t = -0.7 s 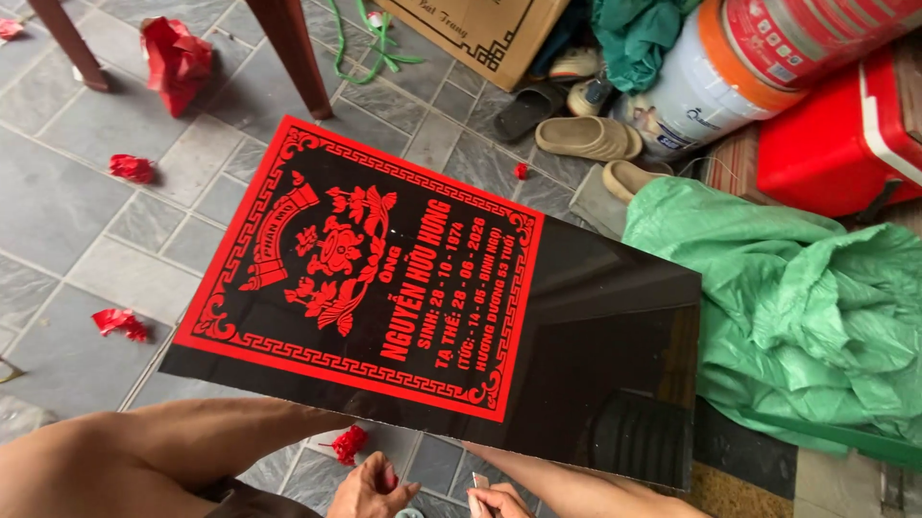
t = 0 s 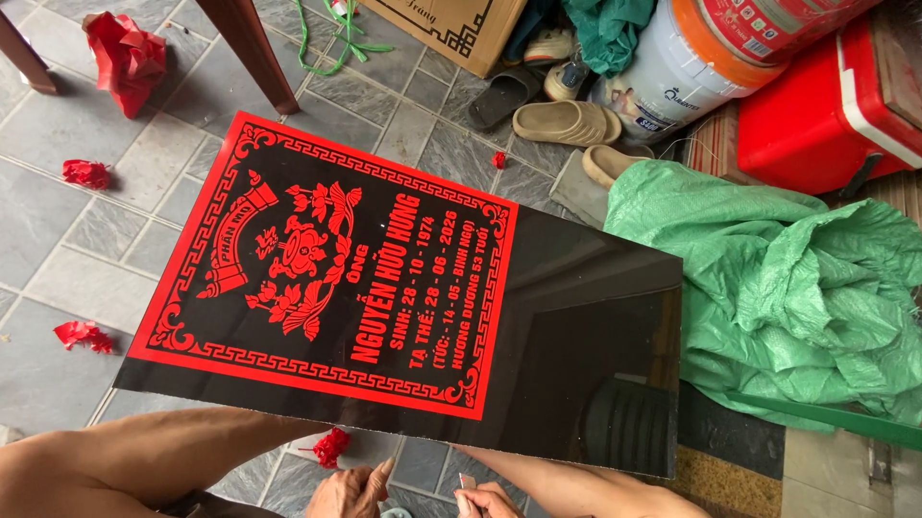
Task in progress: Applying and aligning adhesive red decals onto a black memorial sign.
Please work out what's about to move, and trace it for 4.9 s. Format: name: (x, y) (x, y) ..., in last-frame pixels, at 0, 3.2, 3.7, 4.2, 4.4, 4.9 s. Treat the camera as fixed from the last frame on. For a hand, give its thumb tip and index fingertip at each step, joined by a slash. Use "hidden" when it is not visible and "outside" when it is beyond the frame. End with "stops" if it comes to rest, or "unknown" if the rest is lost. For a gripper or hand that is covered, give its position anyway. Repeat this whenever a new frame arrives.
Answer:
small metal cutter blade: (465, 482) hidden (589, 475) (594, 473) (591, 473) (601, 462)
left hand: (388, 462)/(379, 498) (254, 389)/(230, 366) (168, 269)/(128, 267) (157, 262)/(169, 284) (154, 264)/(167, 287) (164, 272)/(173, 291)

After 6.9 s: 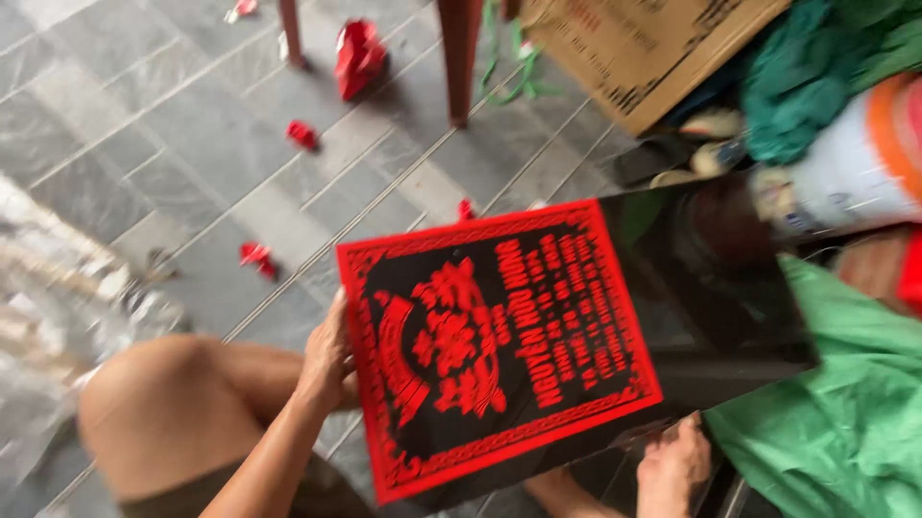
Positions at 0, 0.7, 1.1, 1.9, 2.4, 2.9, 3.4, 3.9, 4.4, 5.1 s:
black memorial sign with red decal: (555, 319) (527, 303) (545, 299) (527, 299) stops
small metal cutter blade: (691, 420) (675, 389) (694, 351) (428, 420) (383, 367) (378, 367) stops
left hand: (338, 297)/(363, 315) (312, 316)/(350, 318) (324, 344)/(362, 347) (339, 404)/(337, 360) (338, 404)/(341, 365) (340, 405)/(346, 363) (347, 407)/(357, 359) (345, 399)/(350, 354) (342, 405)/(356, 359) (337, 403)/(359, 360)
right hand: (689, 422)/(688, 412) (680, 384)/(663, 390) (699, 346)/(685, 358) (436, 431)/(431, 429) (386, 368)/(385, 375) (380, 369)/(379, 375) (378, 367)/(376, 375) (383, 367)/(381, 379) stops

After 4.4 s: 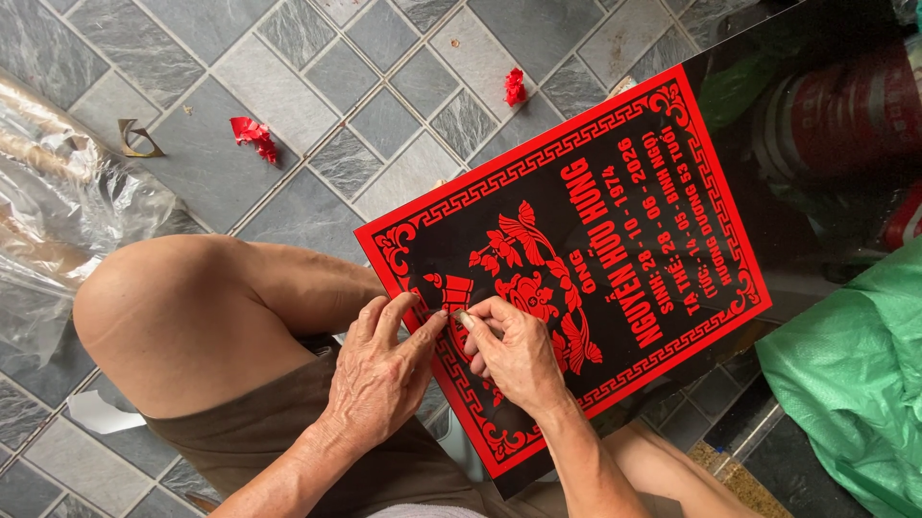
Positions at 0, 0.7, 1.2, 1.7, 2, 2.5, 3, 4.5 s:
small metal cutter blade: (460, 317) (457, 318) (458, 321) (487, 338) (489, 336) (447, 355) (463, 342) (457, 330)
left hand: (426, 358)/(442, 310) (421, 356)/(446, 311) (420, 361)/(445, 313) (431, 365)/(446, 314) (430, 366)/(445, 323) (410, 309)/(426, 318) (422, 321)/(426, 322) (434, 371)/(447, 320)
right hand: (466, 318)/(462, 326) (468, 322)/(456, 330) (465, 328)/(456, 332) (498, 344)/(486, 343) (499, 344)/(486, 345) (456, 360)/(459, 356) (468, 350)/(467, 350) (462, 335)/(449, 348)

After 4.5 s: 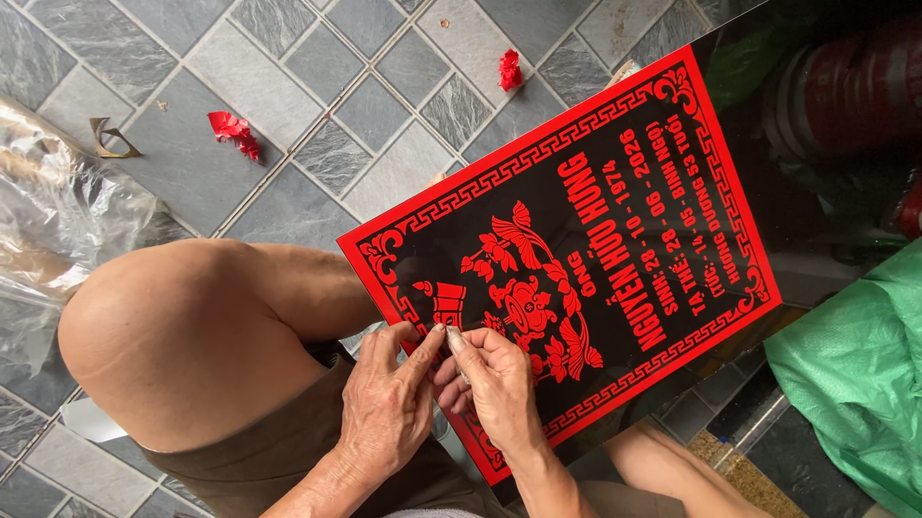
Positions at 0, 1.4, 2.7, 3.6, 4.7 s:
small metal cutter blade: (452, 332) (475, 329) (448, 326) (467, 350) (459, 330)
left hand: (429, 377)/(441, 325) (425, 392)/(440, 325) (415, 376)/(434, 318) (395, 352)/(388, 367) (426, 372)/(433, 334)
right hand: (458, 338)/(445, 351) (484, 335)/(475, 342) (460, 326)/(446, 339) (474, 358)/(467, 361) (461, 337)/(460, 345)

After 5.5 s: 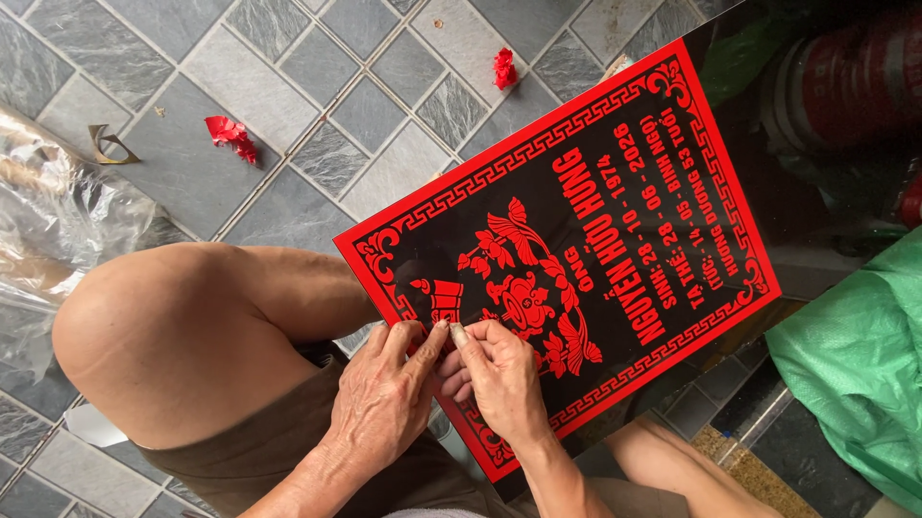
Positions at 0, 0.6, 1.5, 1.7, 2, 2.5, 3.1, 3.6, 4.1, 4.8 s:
small metal cutter blade: (455, 329) (451, 432) (520, 407) (503, 389) (489, 377) (487, 376) (464, 445) (518, 424) (515, 417) (493, 404)
left hand: (424, 384)/(443, 321) (430, 422)/(425, 434) (452, 411)/(425, 427) (449, 413)/(435, 411) (456, 422)/(459, 391) (461, 424)/(480, 371) (448, 435)/(439, 447) (440, 411)/(429, 417) (439, 405)/(416, 420) (411, 355)/(384, 371)
right hand: (459, 332)/(452, 346) (463, 441)/(458, 450) (528, 418)/(519, 419) (508, 398)/(501, 398) (495, 387)/(490, 388) (491, 385)/(487, 387) (470, 448)/(463, 456) (526, 434)/(518, 434) (523, 427)/(514, 429) (507, 405)/(506, 403)

